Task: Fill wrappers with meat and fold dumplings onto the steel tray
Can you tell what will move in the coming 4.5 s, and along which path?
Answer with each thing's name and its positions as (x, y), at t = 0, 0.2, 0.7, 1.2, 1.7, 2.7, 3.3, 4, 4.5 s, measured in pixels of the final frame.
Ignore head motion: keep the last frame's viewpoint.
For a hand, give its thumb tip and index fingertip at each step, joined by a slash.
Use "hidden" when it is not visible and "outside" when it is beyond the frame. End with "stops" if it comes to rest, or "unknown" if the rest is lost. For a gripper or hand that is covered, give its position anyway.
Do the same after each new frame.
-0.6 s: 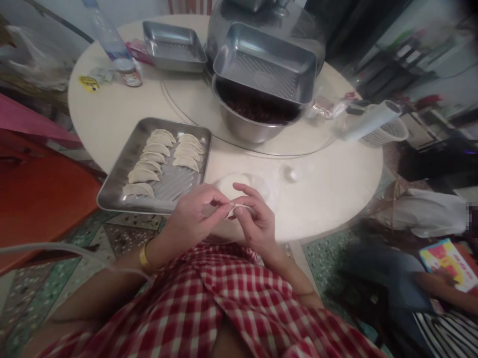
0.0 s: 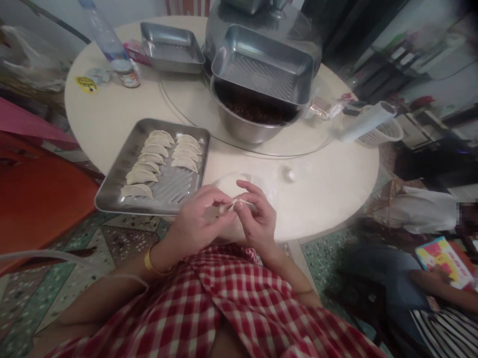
folded dumpling: (234, 205) (232, 203) (231, 203) (224, 205) (219, 199) (231, 201) (234, 207) (236, 204) (240, 203)
left hand: (230, 209)/(231, 207) (228, 204)/(231, 207) (222, 205)/(223, 208) (231, 208)/(238, 195) (228, 198)/(232, 195) (232, 203)/(233, 200) (239, 210)/(239, 209) (229, 200)/(236, 199) (235, 205)/(238, 201)
right hand: (237, 204)/(232, 204) (234, 204)/(230, 199) (239, 203)/(234, 200) (232, 205)/(225, 188) (244, 199)/(235, 169) (249, 202)/(246, 198) (251, 208)/(245, 206) (260, 211)/(256, 203) (259, 208)/(255, 203)

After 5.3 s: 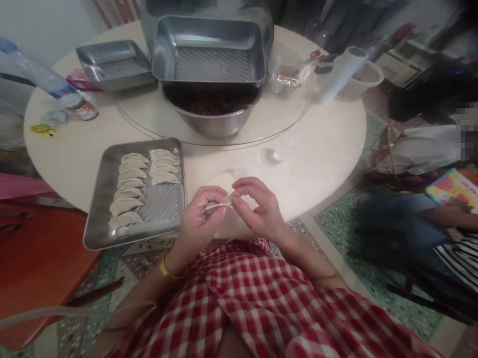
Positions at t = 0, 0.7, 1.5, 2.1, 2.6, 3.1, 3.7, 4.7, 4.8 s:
folded dumpling: (220, 206) (216, 208) (220, 211) (217, 210) (221, 205) (218, 199) (226, 195) (212, 188) (205, 188)
left hand: (224, 207)/(225, 206) (221, 208)/(221, 205) (225, 210)/(228, 208) (224, 207)/(225, 201) (225, 203)/(228, 201) (226, 196)/(228, 195) (217, 189)/(230, 176) (210, 189)/(213, 174) (203, 188)/(208, 176)
right hand: (235, 199)/(232, 202) (234, 210)/(227, 205) (234, 201)/(231, 205) (233, 210)/(224, 206) (236, 209)/(234, 200) (230, 209)/(234, 181) (226, 195)/(214, 184) (217, 183)/(210, 166) (209, 186)/(205, 167)

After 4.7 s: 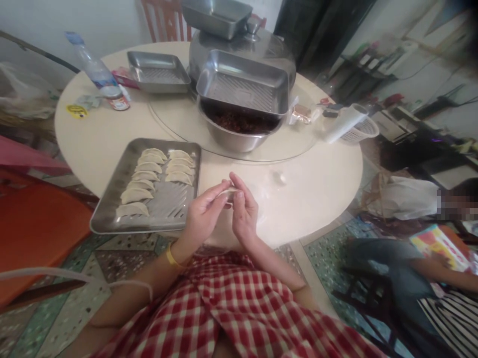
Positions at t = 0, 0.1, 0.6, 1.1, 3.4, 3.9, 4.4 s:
folded dumpling: (229, 195) (223, 194) (190, 194) (164, 193) (174, 190) (174, 190) (176, 187)
left hand: (229, 195)/(231, 182) (223, 193)/(226, 183) (185, 193)/(191, 182) (157, 190)/(162, 185) (166, 190)/(160, 194) (166, 190)/(159, 192) (171, 187)/(163, 191)
right hand: (237, 191)/(230, 175) (229, 192)/(226, 174) (195, 192)/(189, 175) (186, 196)/(193, 171) (272, 174)/(272, 159) unknown

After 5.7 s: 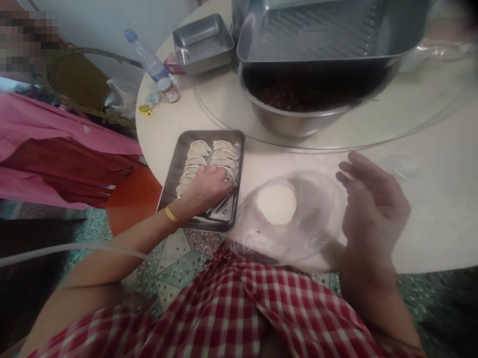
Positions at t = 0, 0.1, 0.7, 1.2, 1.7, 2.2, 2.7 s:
left hand: (231, 187)/(229, 186) (232, 187)/(229, 187) (233, 189)/(230, 189) (226, 184)/(227, 182) (219, 182)/(219, 177) (211, 182)/(210, 178) (210, 184)/(208, 182)
right hand: (347, 181)/(356, 161) (347, 181)/(356, 160) (346, 181)/(351, 161) (343, 181)/(349, 161) stops

